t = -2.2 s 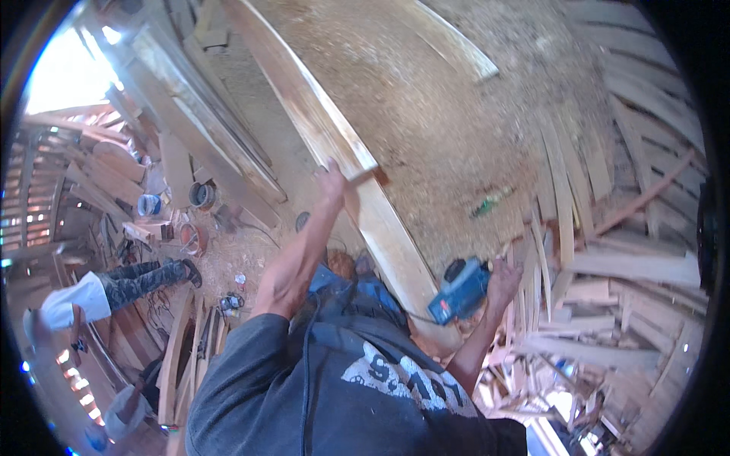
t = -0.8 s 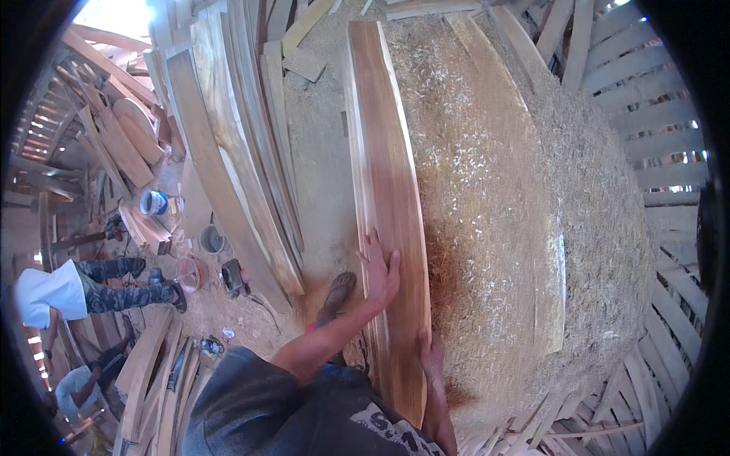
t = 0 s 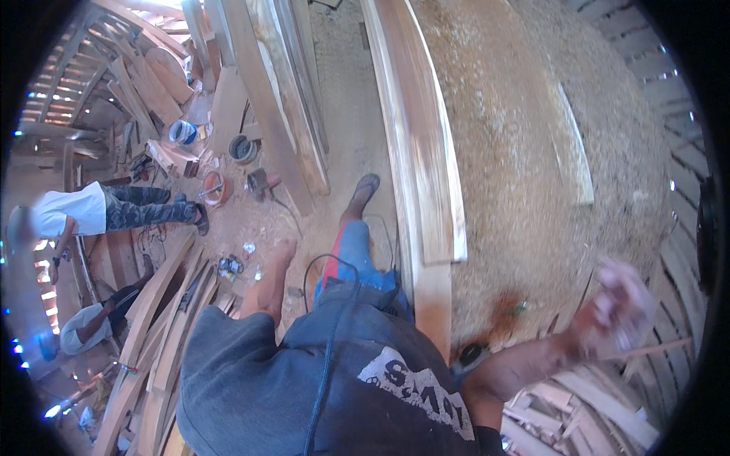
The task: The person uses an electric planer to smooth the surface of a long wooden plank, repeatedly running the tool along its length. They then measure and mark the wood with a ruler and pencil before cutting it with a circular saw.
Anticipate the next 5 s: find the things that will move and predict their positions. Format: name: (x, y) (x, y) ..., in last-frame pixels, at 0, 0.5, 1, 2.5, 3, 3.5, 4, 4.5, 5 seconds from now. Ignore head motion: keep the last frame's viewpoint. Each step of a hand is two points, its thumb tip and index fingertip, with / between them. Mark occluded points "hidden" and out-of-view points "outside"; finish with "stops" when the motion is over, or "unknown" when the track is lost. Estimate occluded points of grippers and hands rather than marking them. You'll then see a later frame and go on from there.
metal try square with red handle: hidden hidden hidden outside outside outside (358, 336) (410, 263) (407, 273)
black pencil: hidden hidden hidden hidden hidden hidden hidden (472, 347) (469, 276)
left hand: (303, 240)/(299, 243) (301, 261)/(301, 259) (294, 194)/(294, 188) (319, 229)/(337, 219) (288, 281)/(298, 271) (338, 295)/(341, 290) (378, 334)/(347, 358) (402, 247)/(398, 278) (387, 278)/(381, 272)

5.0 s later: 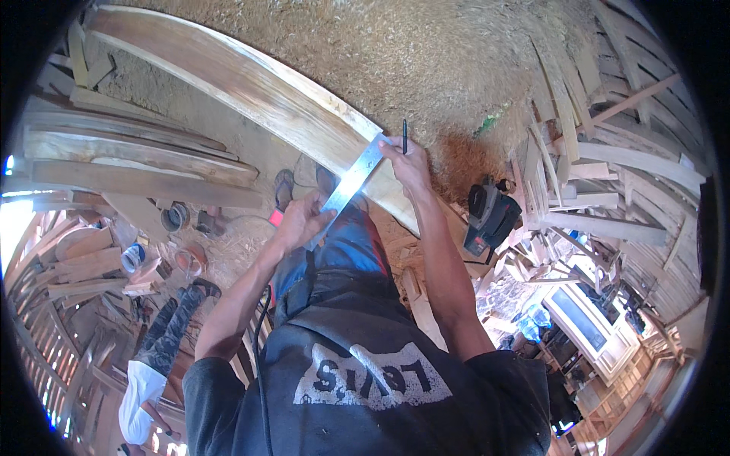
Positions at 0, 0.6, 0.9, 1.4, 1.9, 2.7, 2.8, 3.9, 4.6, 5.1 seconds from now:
black pencil: (405, 137) (401, 132) (402, 131) (405, 134) (404, 134) (401, 136) (403, 134) (479, 123) (446, 141) (412, 142)
left hand: (334, 211)/(325, 211) (343, 183)/(346, 178) (344, 184)/(347, 178) (346, 186)/(347, 179) (343, 186)/(346, 181) stops
right hand: (379, 143)/(381, 140) (378, 140)/(380, 142) (377, 141)/(379, 140) (378, 143)/(380, 141) (380, 145)/(380, 146) (381, 144)/(381, 146) (379, 144)/(379, 147) (474, 128)/(463, 116) (423, 139)/(420, 127) (390, 139)/(392, 133)

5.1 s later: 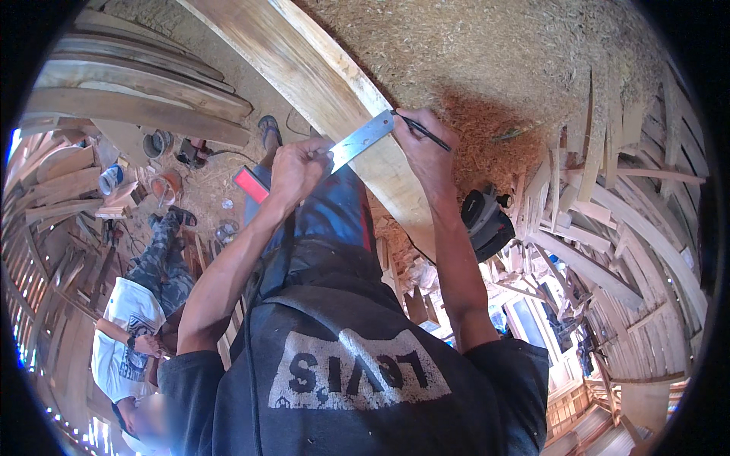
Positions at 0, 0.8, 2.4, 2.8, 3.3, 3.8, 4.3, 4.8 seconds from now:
metal try square with red handle: (342, 152) (341, 154) (511, 19) outside stops
black pencil: (423, 131) (422, 130) hidden hidden (24, 252) (249, 135) (209, 141) (245, 149)
red circular saw: (193, 153) (193, 153) (193, 153) (193, 153) (193, 153) (193, 153) (193, 153) (212, 143)
left hand: (327, 158)/(332, 151) (325, 159)/(332, 150) (201, 179)/(199, 173) (250, 228)/(254, 229) (207, 221)/(211, 218) (171, 207)/(177, 205) (217, 189)/(216, 187) (232, 154)/(232, 148)
right hand: (399, 120)/(403, 114) (398, 119)/(402, 116) (564, 60)/(570, 58) unknown

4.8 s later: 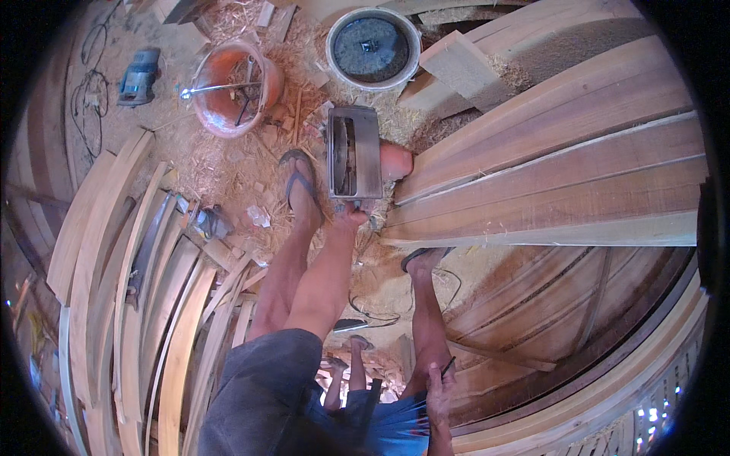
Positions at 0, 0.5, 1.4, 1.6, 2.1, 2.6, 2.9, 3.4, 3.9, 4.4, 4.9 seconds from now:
black pencil: (446, 368) (460, 382) hidden hidden hidden hidden hidden hidden hidden hidden hidden
red circular saw: (363, 156) (326, 229) outside outside outside (120, 191) (100, 195) (23, 256) outside outside outside
left hand: (347, 189)/(355, 183) (340, 212)/(344, 211) outside outside (83, 158)/(91, 156) outside (149, 3)/(147, 6) (53, 114)/(61, 114) unknown
right hand: (432, 364)/(433, 362) (443, 386)/(436, 385) outside outside (307, 444)/(343, 432) (138, 281)/(161, 276) (120, 269)/(142, 267) (100, 353)/(116, 362) outside outside outside

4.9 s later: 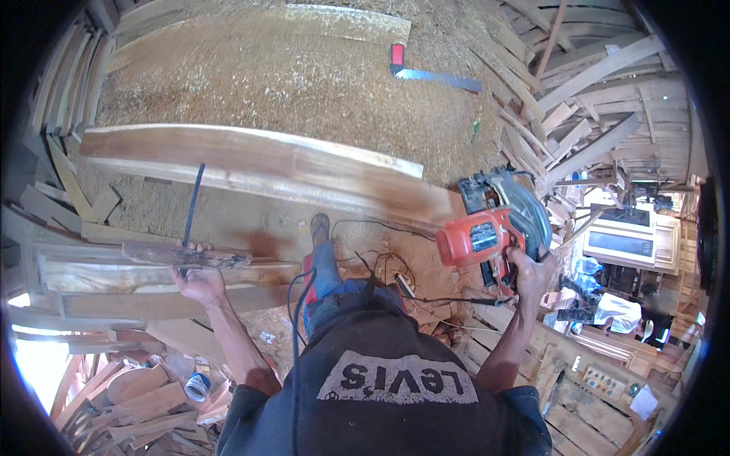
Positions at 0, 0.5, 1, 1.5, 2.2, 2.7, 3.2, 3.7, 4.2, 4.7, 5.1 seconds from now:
red circular saw: (497, 228) (355, 66) (347, 76) (348, 75) (348, 75) (348, 75) (348, 75) (348, 75) (344, 79) (427, 71) (477, 175)
wooden saw guide with metal rod: (186, 255) (176, 269) (181, 271) (225, 224) (507, 174) (400, 170) (255, 101) (285, 295) (332, 394) (287, 350) (313, 317)
left hand: (168, 269)/(180, 243) (170, 289)/(173, 266) (182, 299)/(184, 272) (209, 245)/(211, 217) (417, 231)/(401, 202) (379, 150)/(380, 151) (264, 114)/(260, 117) (248, 296)/(255, 283) (312, 408)/(314, 396) (265, 362)/(270, 348) (267, 310)/(273, 298)
right hand: (514, 250)/(516, 242) (370, 85)/(376, 69) (374, 88)/(364, 81) (405, 152)/(414, 132) (448, 237)/(437, 227) (504, 277)/(501, 271) (557, 393)/(557, 394) (484, 189)/(475, 183) (359, 96)/(340, 89) (440, 93)/(435, 78) (498, 180)/(487, 169)

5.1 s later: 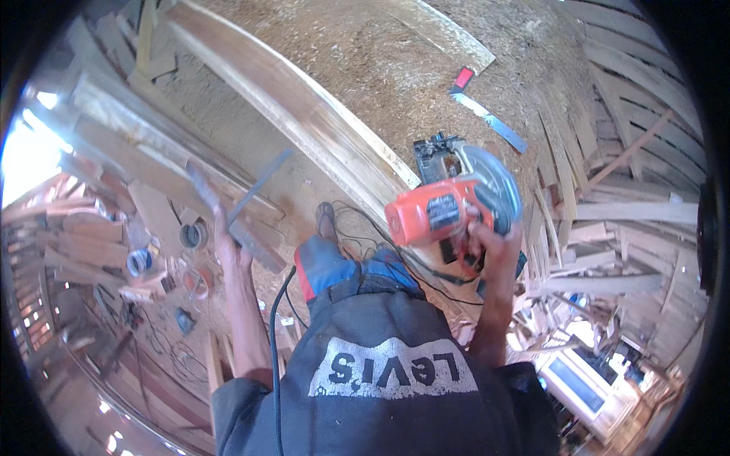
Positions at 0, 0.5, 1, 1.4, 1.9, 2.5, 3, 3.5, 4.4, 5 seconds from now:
red circular saw: (456, 203) (471, 275) (465, 268) (461, 257) (454, 264) (437, 229) (442, 236) (459, 254) (443, 220) (441, 221)
wooden saw guide with metal rod: (233, 222) (312, 287) (325, 294) (321, 277) (344, 259) (355, 217) (362, 214) (400, 223) (348, 201) (392, 165)
left hand: (216, 207)/(229, 203) (306, 279)/(308, 272) (317, 287)/(320, 281) (315, 267)/(318, 262) (356, 261)/(353, 258) (359, 217)/(362, 224) (367, 207)/(355, 211) (444, 180)/(425, 152) (351, 207)/(358, 207) (379, 206)/(379, 201)
right hand: (475, 221)/(472, 206) (481, 300)/(483, 283) (475, 292)/(473, 279) (470, 285)/(469, 272) (462, 288)/(461, 277) (441, 262)/(442, 250) (439, 274)/(440, 256) (452, 294)/(452, 277) (426, 258)/(427, 244) (426, 249)/(419, 237)

